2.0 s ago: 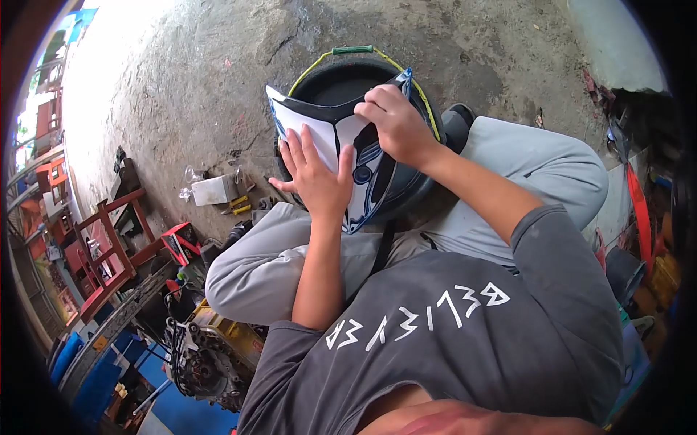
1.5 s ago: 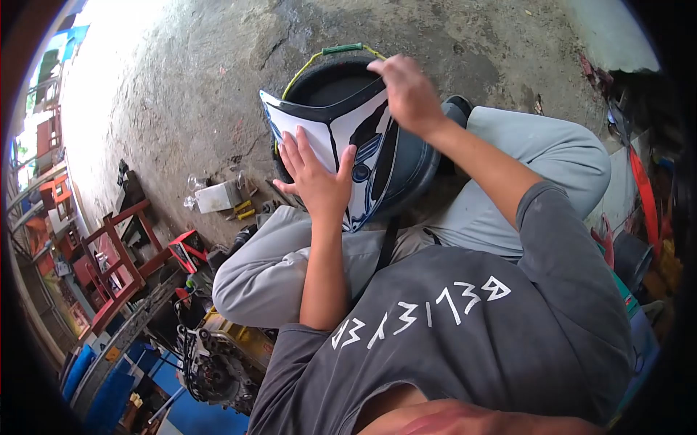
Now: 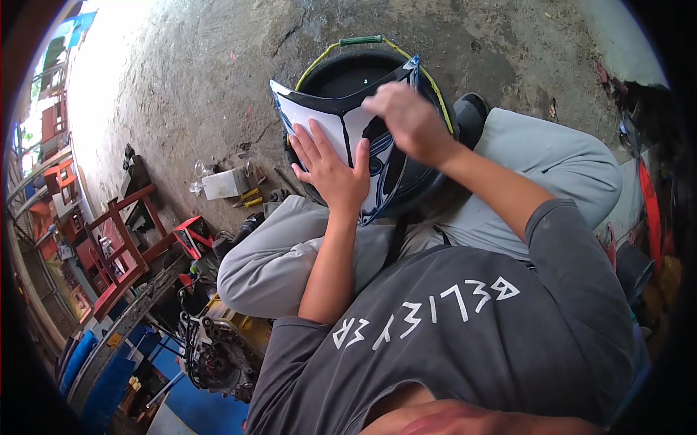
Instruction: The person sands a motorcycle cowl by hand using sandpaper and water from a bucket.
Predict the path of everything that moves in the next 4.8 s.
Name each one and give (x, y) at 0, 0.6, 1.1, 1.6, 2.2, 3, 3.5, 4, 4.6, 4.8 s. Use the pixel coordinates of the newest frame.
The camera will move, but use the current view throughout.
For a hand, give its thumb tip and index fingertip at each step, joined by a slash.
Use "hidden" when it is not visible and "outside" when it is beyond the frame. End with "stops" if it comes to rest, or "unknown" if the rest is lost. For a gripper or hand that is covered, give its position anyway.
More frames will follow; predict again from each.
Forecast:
small dark piece of sandpaper: hidden hidden hidden hidden hidden hidden hidden (363, 96) (411, 69) (384, 82)
right hand: (393, 112)/(371, 96) (398, 111)/(378, 94) (383, 146)/(360, 137) (406, 95)/(387, 81) (393, 131)/(370, 121) (400, 109)/(383, 99) (399, 92)/(379, 71) (386, 108)/(359, 91) (406, 75)/(401, 67) (387, 100)/(383, 91)

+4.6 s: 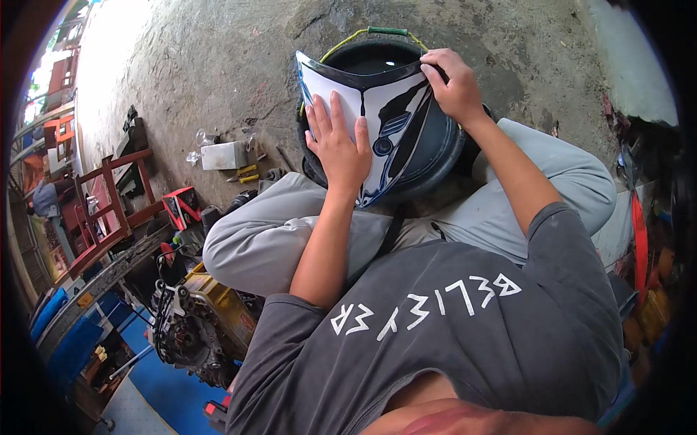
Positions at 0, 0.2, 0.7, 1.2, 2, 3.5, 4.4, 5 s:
white, black and blue motorcycle cowl: (364, 124) (365, 124) (365, 123) (366, 122) (366, 126) (337, 173) (358, 135) (352, 136)
small dark piece of sandpaper: (432, 63) (407, 69) (410, 61) (408, 64) (392, 79) hidden hidden hidden
left hand: (361, 121)/(332, 94) (365, 122)/(333, 95) (367, 122)/(332, 94) (369, 122)/(334, 93) (374, 125)/(335, 94) (334, 140)/(291, 92) (360, 105)/(357, 83) (358, 109)/(353, 84)
right hand: (427, 68)/(424, 59) (407, 86)/(405, 76) (411, 88)/(407, 69) (406, 91)/(404, 75) (402, 99)/(387, 87) (389, 172)/(410, 161) (386, 139)/(391, 144) (398, 121)/(389, 113)

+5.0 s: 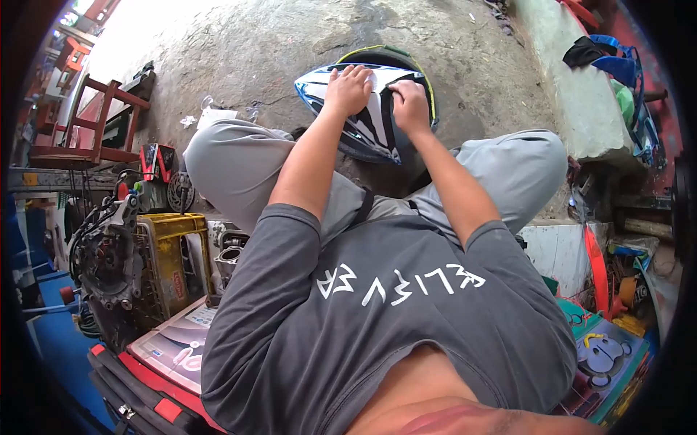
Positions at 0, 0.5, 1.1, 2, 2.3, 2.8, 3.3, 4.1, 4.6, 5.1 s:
white, black and blue motorcycle cowl: (355, 105) (351, 106) (341, 105) (353, 91) (354, 90) (351, 93) (351, 88) (352, 90) (352, 87) (358, 86)
small dark piece of sandpaper: hidden hidden hidden hidden hidden hidden (406, 84) (393, 76) (386, 79) (405, 77)
left hand: (368, 83)/(368, 70) (366, 83)/(367, 69) (358, 82)/(347, 74) (361, 75)/(354, 66) (362, 74)/(355, 67) (367, 79)/(356, 66) (367, 79)/(363, 61) (361, 81)/(362, 70) (357, 79)/(360, 68) (362, 78)/(366, 67)
right hand: (395, 93)/(390, 86) (394, 100)/(392, 95) (381, 122)/(381, 107) unknown

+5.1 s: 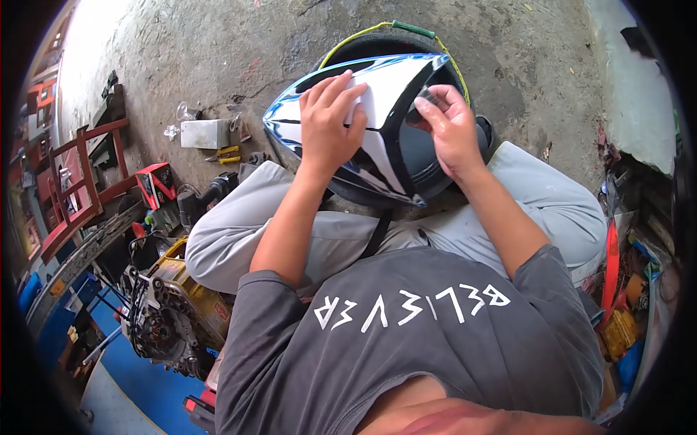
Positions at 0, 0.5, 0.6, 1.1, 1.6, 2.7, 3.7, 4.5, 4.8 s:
white, black and blue motorcycle cowl: (355, 125) (369, 125) (368, 123) (368, 124) (369, 123) (369, 126) hidden (368, 122) (365, 122)
small dark piece of sandpaper: (428, 100) (428, 89) (418, 94) (421, 96) (428, 77) (432, 83) (433, 77) (441, 73) (439, 72)
left hand: (359, 108)/(363, 87) (389, 119)/(394, 92) stops
right hand: (416, 101)/(419, 92) (432, 99)/(429, 89) (425, 102)/(421, 91) (415, 110)/(417, 99) (428, 86)/(428, 80) (427, 93)/(428, 82) (433, 86)/(431, 75) (443, 81)/(441, 73) (442, 80)/(442, 72)

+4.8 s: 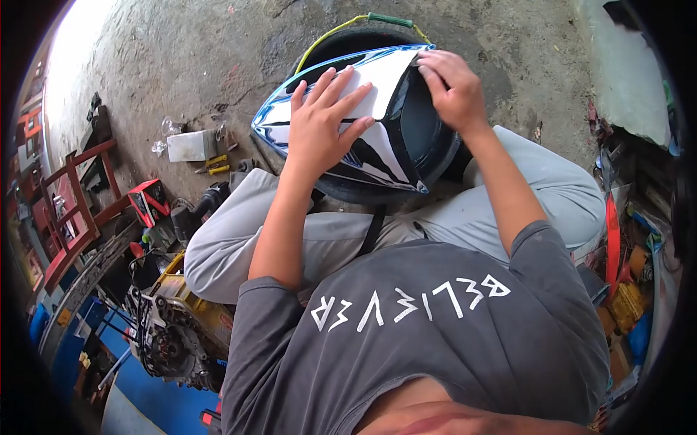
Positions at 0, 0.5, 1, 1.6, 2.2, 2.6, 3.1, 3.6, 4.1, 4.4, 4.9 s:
small dark piece of sandpaper: (420, 61) (402, 82) (410, 73) (398, 91) (398, 84) (396, 87) (416, 65) (401, 84) (384, 99) (397, 88) (387, 103)
right hand: (424, 68)/(424, 60) (406, 87)/(403, 79) (417, 79)/(413, 72) (401, 101)/(398, 93) (401, 96)/(400, 87) (400, 96)/(400, 86) (417, 74)/(416, 68) (403, 93)/(403, 85) (389, 109)/(388, 102) (401, 99)/(398, 90) (393, 115)/(390, 107)

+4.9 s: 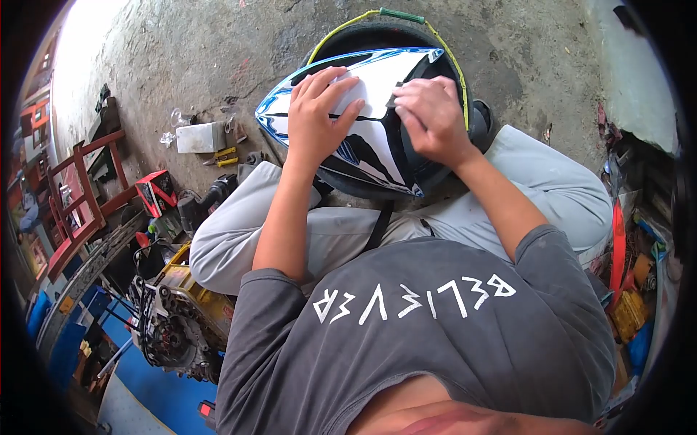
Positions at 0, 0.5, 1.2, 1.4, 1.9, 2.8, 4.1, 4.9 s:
white, black and blue motorcycle cowl: (352, 119) (353, 118) (351, 118) (351, 118) (350, 118) (368, 118) (380, 118) (378, 119)
small dark piece of sandpaper: (396, 98) (420, 68) (408, 77) (413, 75) (385, 100) (434, 73) (412, 88) (393, 91)
left hand: (359, 102)/(354, 80) (358, 102)/(354, 80) (357, 102)/(355, 79) (358, 102)/(355, 79) (358, 101)/(355, 79) (378, 112)/(376, 91) (367, 113)/(360, 90) (364, 110)/(361, 88)
right hand: (402, 111)/(400, 103) (424, 75)/(422, 70) (410, 93)/(408, 85) (414, 86)/(413, 79) (390, 121)/(387, 113) (441, 69)/(430, 72) (416, 87)/(411, 84) (406, 107)/(399, 94)

